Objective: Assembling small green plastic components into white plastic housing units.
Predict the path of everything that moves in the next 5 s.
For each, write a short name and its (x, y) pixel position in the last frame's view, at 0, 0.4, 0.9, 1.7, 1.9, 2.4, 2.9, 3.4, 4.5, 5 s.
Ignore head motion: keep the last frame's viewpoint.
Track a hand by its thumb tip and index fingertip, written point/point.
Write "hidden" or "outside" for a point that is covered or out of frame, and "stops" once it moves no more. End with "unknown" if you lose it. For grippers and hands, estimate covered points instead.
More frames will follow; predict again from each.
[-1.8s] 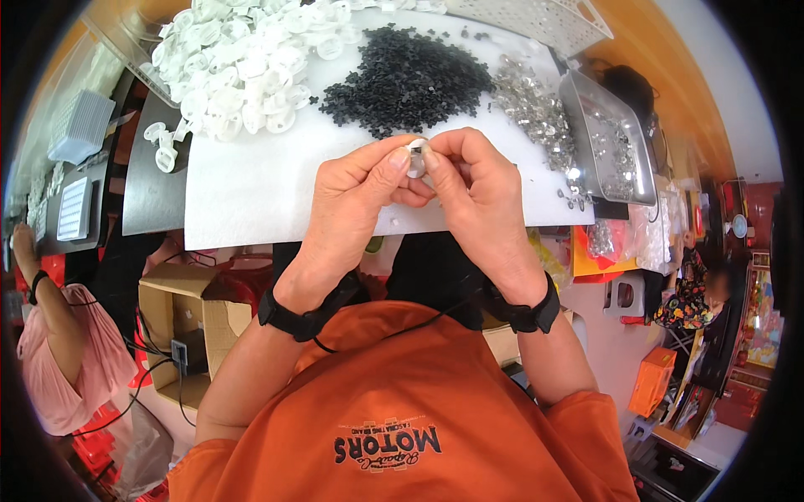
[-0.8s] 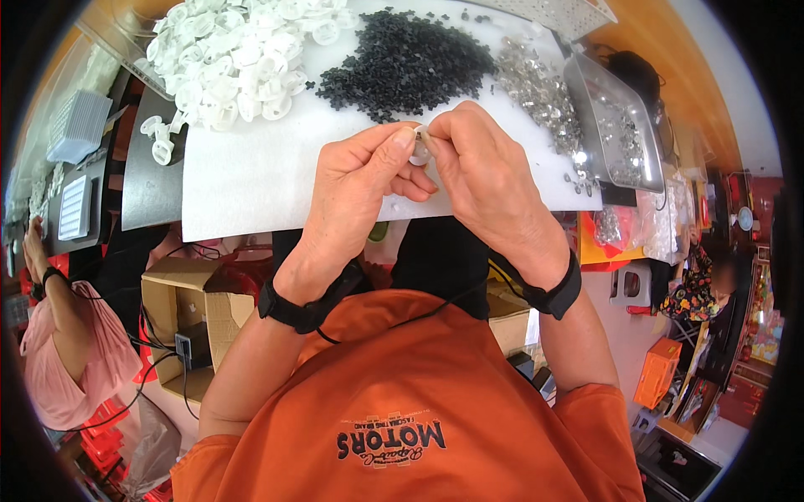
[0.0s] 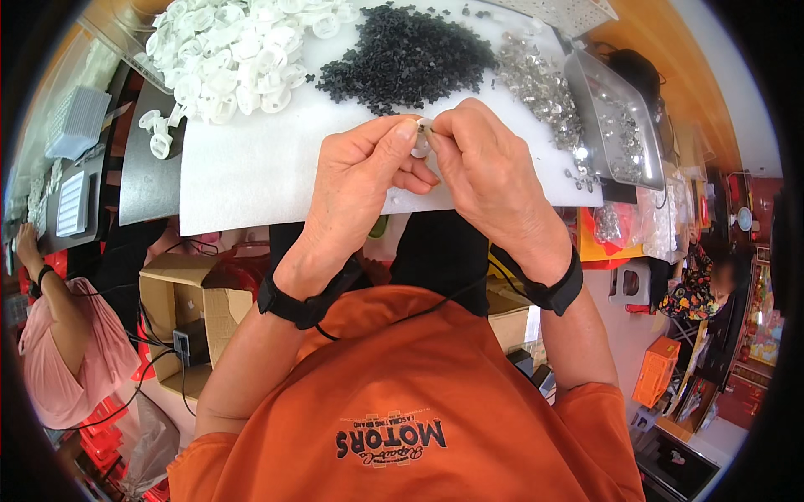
white round plastic housing: (421, 139) (422, 138) (423, 139) (416, 134) (418, 134) (419, 135) (419, 130) (420, 128) (427, 143) (429, 154)
left hand: (409, 124)/(433, 126) (412, 124)/(433, 130) (411, 120)/(431, 135) (401, 113)/(425, 138) (404, 112)/(428, 137) (405, 113)/(428, 139) (403, 111)/(426, 140) (401, 108)/(425, 139) (412, 131)/(436, 131) (413, 149)/(441, 141)
right hand: (444, 139)/(449, 137) (448, 141)/(455, 141) (448, 133)/(459, 129) (440, 132)/(444, 122) (441, 130)/(448, 122) (442, 131)/(447, 122) (433, 120)/(444, 120) (434, 119)/(443, 121) (441, 137)/(453, 146) (440, 148)/(454, 163)

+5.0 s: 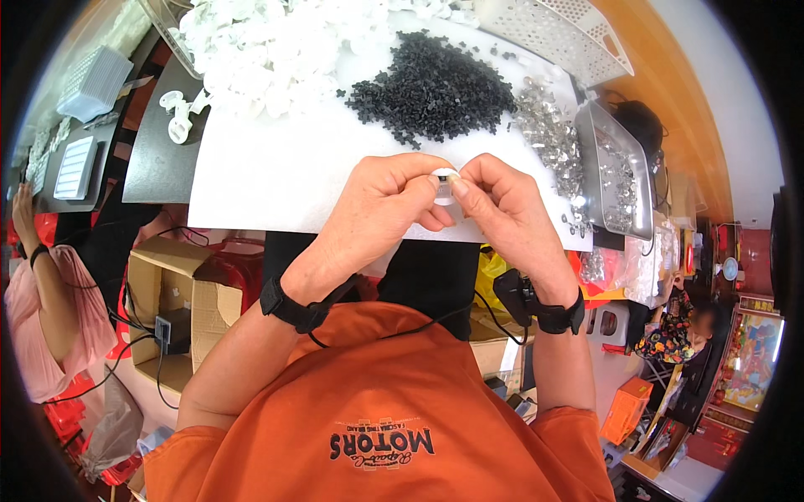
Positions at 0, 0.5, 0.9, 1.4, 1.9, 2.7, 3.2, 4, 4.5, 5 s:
white round plastic housing: (443, 186) (446, 188) (446, 189) (450, 182) (441, 161) (440, 163) (436, 161) (436, 157) (435, 159) (439, 173)
left hand: (431, 180)/(456, 175) (436, 181)/(457, 180) (439, 184)/(458, 184) (435, 171)/(458, 160) (434, 169)/(452, 149) (429, 166)/(447, 154) (427, 164)/(446, 152) (429, 161)/(447, 146) (429, 161)/(446, 152) (428, 163)/(446, 158)
right hand: (455, 182)/(465, 198) (457, 183)/(464, 201) (456, 186)/(463, 203) (467, 179)/(467, 191) (449, 175)/(457, 173) (446, 170)/(455, 164) (443, 167)/(450, 165) (444, 166)/(448, 168) (444, 169)/(448, 168) (466, 171)/(471, 174)

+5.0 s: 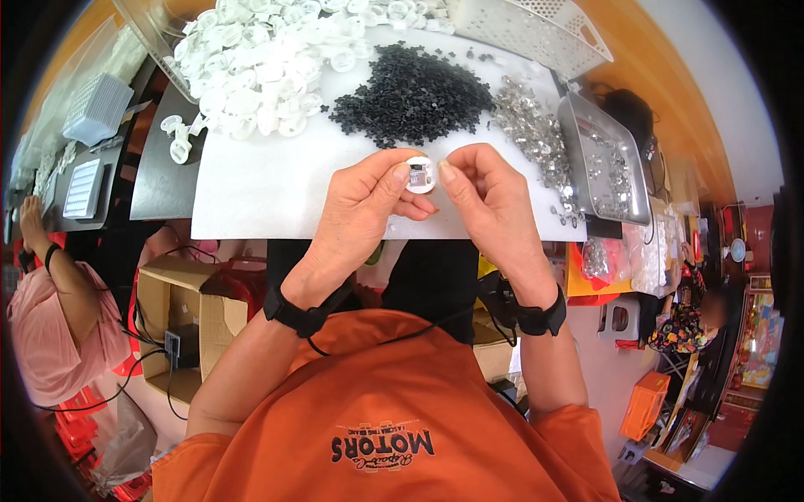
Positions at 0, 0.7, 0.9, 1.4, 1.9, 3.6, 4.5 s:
white round plastic housing: (420, 174) (422, 194) (439, 173) (570, 0) hidden hidden hidden
white round plastic housing: (343, 60) (343, 60) (343, 60) (343, 60) (343, 60) (411, 177) (417, 176)
left hand: (406, 165)/(427, 160) (416, 179)/(429, 189) (397, 151)/(431, 167) (416, 173)/(437, 177) (429, 186)/(445, 191) (418, 184)/(430, 160) (419, 178)/(430, 167)
right hand: (445, 169)/(451, 173) (435, 182)/(445, 200) (455, 161)/(462, 184) outside/(566, 15) (394, 62)/(385, 47) (478, 166)/(479, 188) (518, 132)/(502, 120)

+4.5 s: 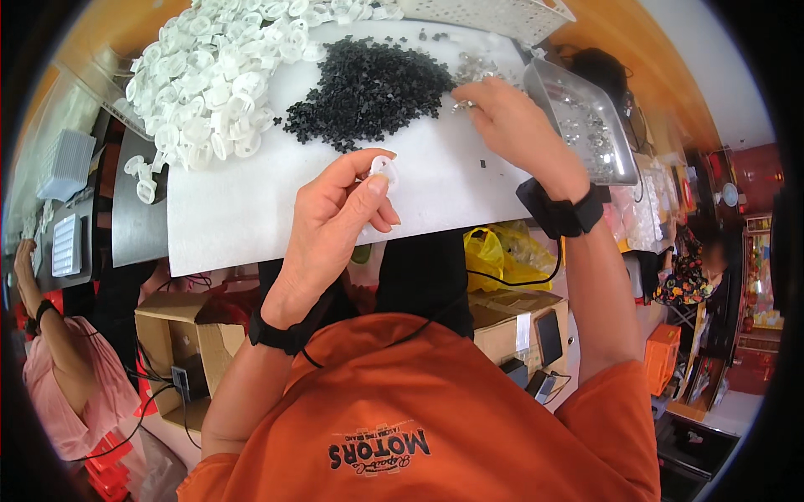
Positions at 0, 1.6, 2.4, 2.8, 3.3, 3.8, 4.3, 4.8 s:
small silver metal clip: hidden (434, 156) (441, 158) (379, 172) (372, 172) hidden hidden hidden
left hand: (381, 178)/(393, 163) (365, 170)/(382, 153) (355, 159)/(380, 156) (353, 158)/(384, 160) (353, 160)/(382, 160) (363, 167)/(384, 154) (372, 178)/(386, 157) (381, 186)/(389, 163)
right hand: (483, 109)/(465, 99) (447, 157)/(456, 158) (451, 156)/(456, 155) (393, 172)/(399, 170) (405, 200)/(387, 184) (386, 186)/(388, 183) (393, 182)/(392, 186) (393, 185)/(395, 195)

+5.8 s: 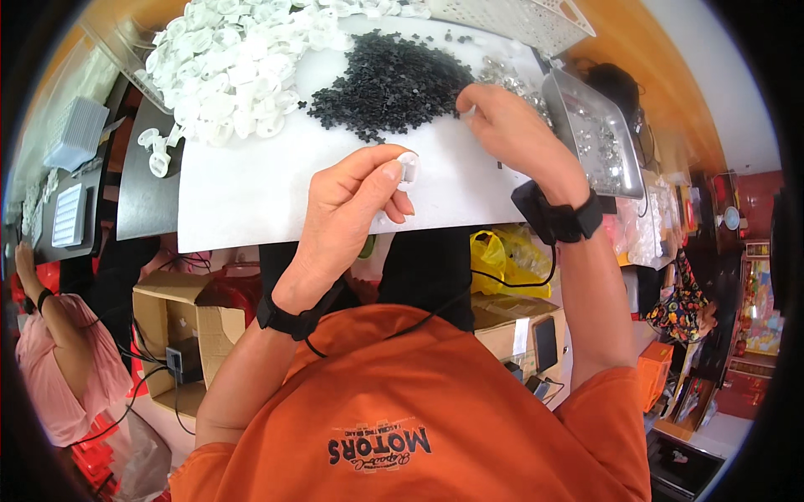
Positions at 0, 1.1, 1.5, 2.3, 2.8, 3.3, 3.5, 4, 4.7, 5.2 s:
small silver metal clip: (408, 172) (408, 172) (397, 168) (391, 173) (391, 171) (394, 179) (394, 182) (392, 179) (413, 187) (414, 184)
small dark plastic component: hidden hidden (441, 142) (399, 157) (389, 158) hidden hidden hidden (409, 176) (413, 174)
left hand: (394, 165)/(414, 159) (394, 165)/(415, 159) (378, 149)/(407, 159) (369, 128)/(396, 182) (369, 125)/(395, 181) (372, 132)/(398, 181) (371, 132)/(396, 190) (370, 133)/(398, 186) (401, 177)/(429, 166) (405, 176)/(428, 171)
right hand: (484, 114)/(469, 105) (471, 144)/(484, 144) (450, 143)/(456, 147) (411, 151)/(416, 160) (404, 152)/(415, 153) (396, 156)/(409, 151) (393, 160)/(406, 163) (390, 159)/(403, 166) (421, 176)/(438, 194) (425, 178)/(437, 195)

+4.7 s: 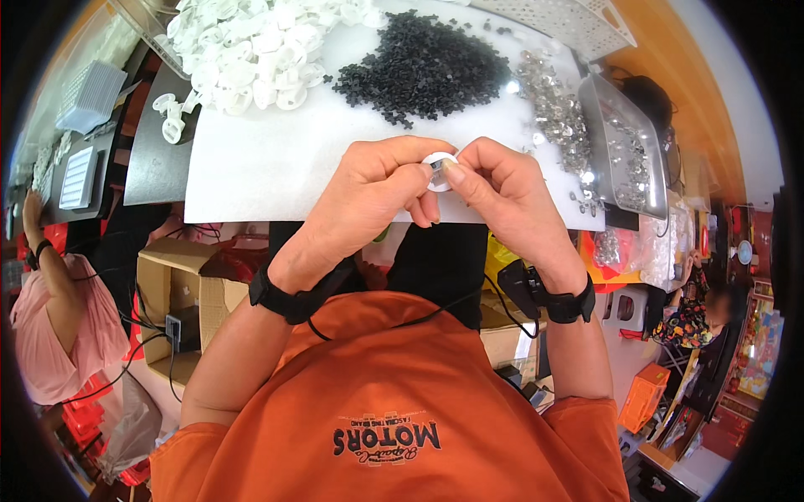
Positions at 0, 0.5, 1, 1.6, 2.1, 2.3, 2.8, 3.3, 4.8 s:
white round plastic housing: (440, 171) (441, 169) (441, 172) (442, 172) (440, 175) (438, 176) (443, 176) (448, 176) (443, 154)
right hand: (449, 167)/(464, 187) (452, 168)/(463, 188) (454, 172)/(462, 188) (453, 173)/(459, 190) (455, 172)/(461, 187) (455, 175)/(461, 190) (457, 174)/(463, 189) (461, 175)/(468, 190) (455, 168)/(460, 162)

